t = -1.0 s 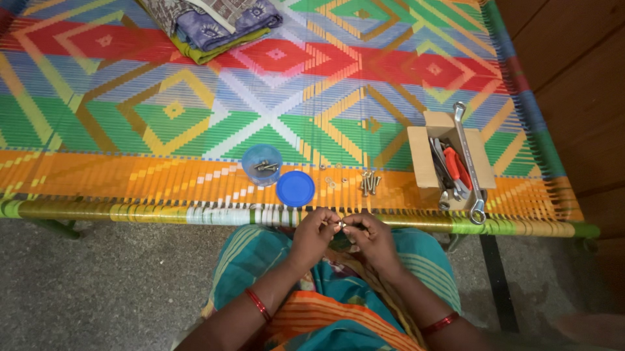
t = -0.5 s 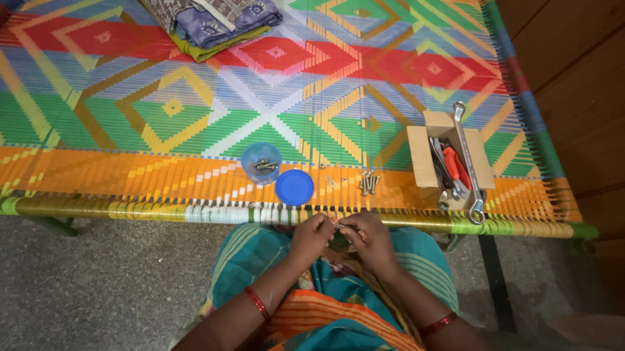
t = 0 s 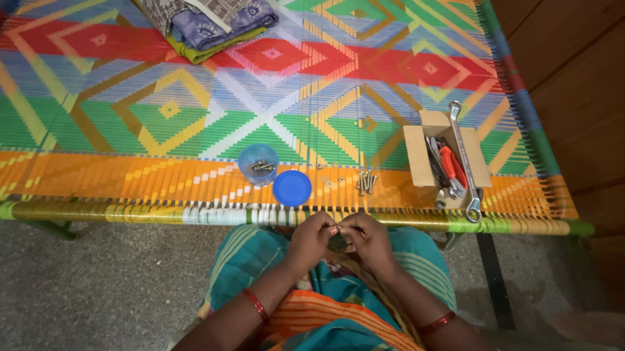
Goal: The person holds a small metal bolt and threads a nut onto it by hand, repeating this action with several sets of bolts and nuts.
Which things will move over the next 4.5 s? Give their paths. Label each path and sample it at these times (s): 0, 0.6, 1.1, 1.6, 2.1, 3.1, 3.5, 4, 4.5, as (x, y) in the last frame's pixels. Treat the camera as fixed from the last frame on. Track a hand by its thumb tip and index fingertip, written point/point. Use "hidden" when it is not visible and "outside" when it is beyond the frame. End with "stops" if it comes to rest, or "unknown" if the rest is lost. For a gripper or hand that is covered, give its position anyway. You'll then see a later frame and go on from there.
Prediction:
small metal bolt: (338, 228) (337, 229) (262, 172) hidden hidden hidden hidden hidden hidden
small metal bolt: hidden hidden hidden hidden hidden hidden hidden (343, 193) (343, 217)
brown cloth with yellow border: (363, 273) (363, 271) (360, 257) (362, 274) (361, 275) (357, 261) (370, 254) (361, 257) (369, 269)
left hand: (334, 228)/(329, 226) (333, 236)/(333, 229) (267, 178)/(266, 179) (273, 168)/(268, 164) (362, 201)/(364, 189) (345, 206)/(356, 197) (346, 209)/(352, 199) (334, 190)/(341, 191) (335, 213)/(341, 212)
right hand: (342, 227)/(342, 225) (347, 228)/(346, 227) (364, 207)/(357, 203) (347, 231)/(345, 227) (348, 245)/(350, 239) (352, 235)/(363, 226) (372, 212)/(374, 207) (354, 215)/(356, 222) (348, 218)/(346, 216)

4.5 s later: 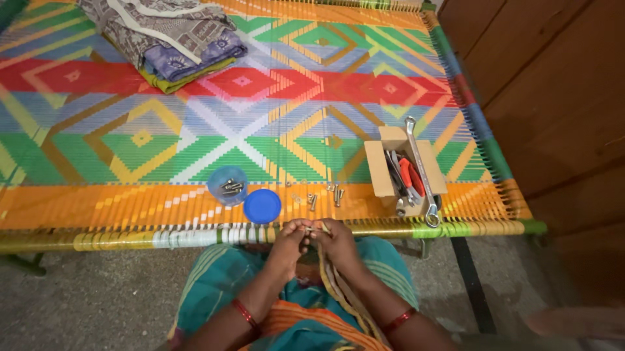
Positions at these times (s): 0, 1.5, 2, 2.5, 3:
small metal bolt: (310, 229) (301, 237) (297, 237) (296, 237) (279, 223)
brown cloth with yellow border: (334, 278) (319, 283) (317, 281) (317, 280) (322, 280)
left hand: (303, 226)/(309, 225) (298, 238)/(299, 233) (294, 229)/(291, 248) (296, 236)/(293, 236) (269, 215)/(267, 219)
right hand: (312, 230)/(311, 228) (306, 235)/(302, 246) (302, 238)/(305, 242) (303, 237)/(301, 242) (309, 259)/(309, 247)

